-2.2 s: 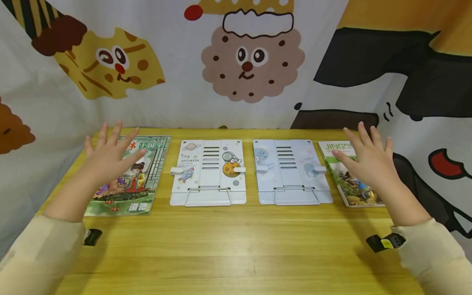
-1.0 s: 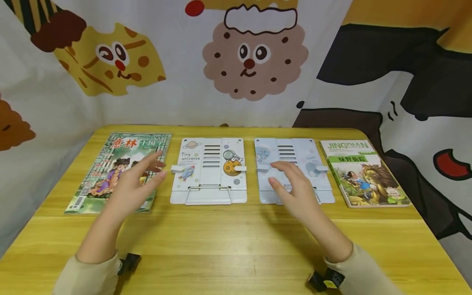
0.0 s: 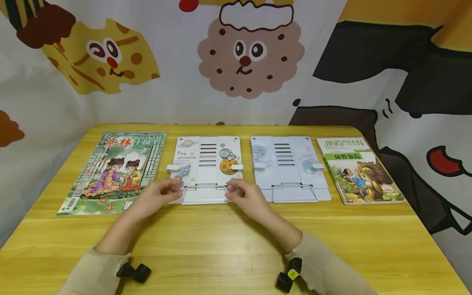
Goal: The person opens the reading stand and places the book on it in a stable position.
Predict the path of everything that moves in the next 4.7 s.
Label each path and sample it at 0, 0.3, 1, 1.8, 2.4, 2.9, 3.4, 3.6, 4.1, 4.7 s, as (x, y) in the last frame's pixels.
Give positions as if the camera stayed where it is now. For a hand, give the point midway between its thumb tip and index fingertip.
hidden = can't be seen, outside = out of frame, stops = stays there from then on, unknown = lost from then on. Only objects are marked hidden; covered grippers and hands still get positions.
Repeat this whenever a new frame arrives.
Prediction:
left hand: (184, 190) (185, 195) (185, 195) (183, 199) (181, 190) (173, 151) (179, 152) (180, 153) (180, 155) (179, 152)
right hand: (228, 190) (226, 193) (226, 195) (227, 196) (233, 180) (239, 154) (234, 153) (234, 155) (235, 156) (242, 160)

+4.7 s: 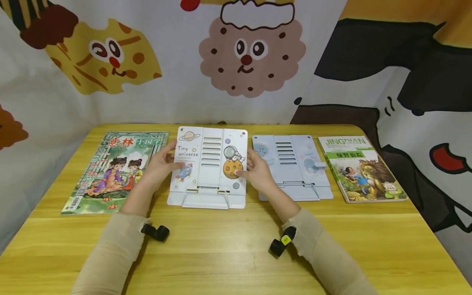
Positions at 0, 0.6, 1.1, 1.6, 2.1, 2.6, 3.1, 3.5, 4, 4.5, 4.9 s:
white reading stand with astronaut print: (210, 166) (210, 163) (209, 161) (208, 163) (206, 165) (202, 166) (200, 166) (199, 165) (196, 165) (189, 168) (186, 170)
left hand: (181, 151) (182, 145) (178, 139) (178, 124) (187, 114) (193, 117) (192, 117) (190, 117) (188, 117) (186, 119) (183, 120)
right hand: (243, 158) (245, 156) (245, 155) (244, 158) (241, 165) (234, 173) (224, 183) (219, 186) (239, 167) (232, 177) (222, 185)

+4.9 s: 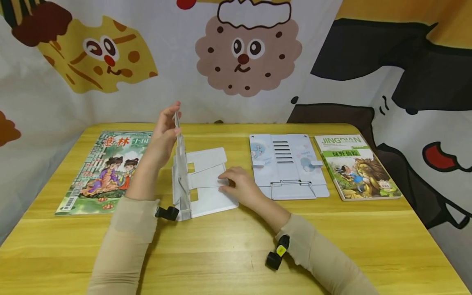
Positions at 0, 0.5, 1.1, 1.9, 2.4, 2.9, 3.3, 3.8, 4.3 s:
white reading stand with astronaut print: (183, 170) (182, 170) (181, 171) (185, 171) (191, 171) (199, 170) (202, 170) stops
left hand: (180, 119) (180, 120) (179, 120) (186, 119) (197, 120) (212, 122) (216, 124) (217, 124) (214, 119)
right hand: (219, 185) (217, 189) (218, 188) (220, 185) (219, 186) (219, 186) (220, 186) (221, 184) (230, 169)

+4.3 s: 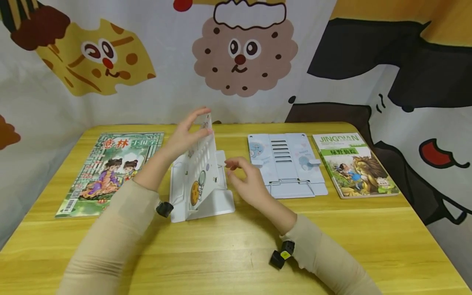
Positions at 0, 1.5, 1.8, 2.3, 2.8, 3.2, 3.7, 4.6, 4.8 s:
white reading stand with astronaut print: (201, 168) (202, 166) (198, 165) (195, 162) (199, 158) (201, 155) stops
left hand: (212, 119) (211, 116) (202, 112) (182, 112) (172, 118) (169, 121) (167, 122) (131, 122) (111, 132)
right hand: (228, 168) (212, 180) (218, 168) (228, 150) (237, 132) (236, 124) (234, 121) (234, 127) (205, 147)

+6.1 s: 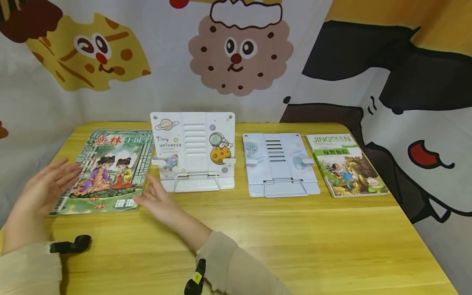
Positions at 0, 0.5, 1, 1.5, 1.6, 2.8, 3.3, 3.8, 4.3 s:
green magazine with two girls on the cover: (104, 170) (104, 170) (103, 174) (102, 176) (102, 175) (90, 174) (74, 154) (73, 125) (111, 104)
left hand: (61, 161) (63, 162) (61, 167) (60, 169) (61, 169) (42, 173) (20, 156) (14, 130) (53, 115)
right hand: (139, 184) (137, 186) (139, 186) (134, 191) (134, 191) (127, 199) (129, 188) (149, 164) (182, 138)

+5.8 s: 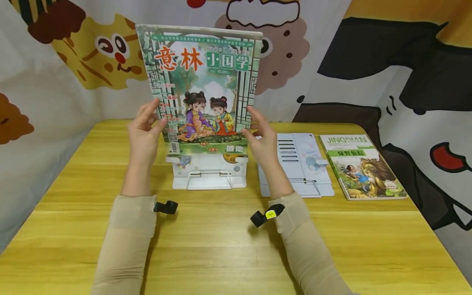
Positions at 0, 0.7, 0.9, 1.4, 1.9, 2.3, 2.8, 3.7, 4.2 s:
green magazine with two girls on the cover: (202, 97) (204, 108) (205, 111) (207, 117) (207, 126) stops
left hand: (163, 108) (166, 115) (167, 117) (170, 121) (172, 125) (173, 125) (168, 118) (237, 141) (267, 168)
right hand: (247, 118) (244, 123) (245, 124) (245, 128) (243, 134) (242, 133) (249, 129) (298, 154) (316, 169)

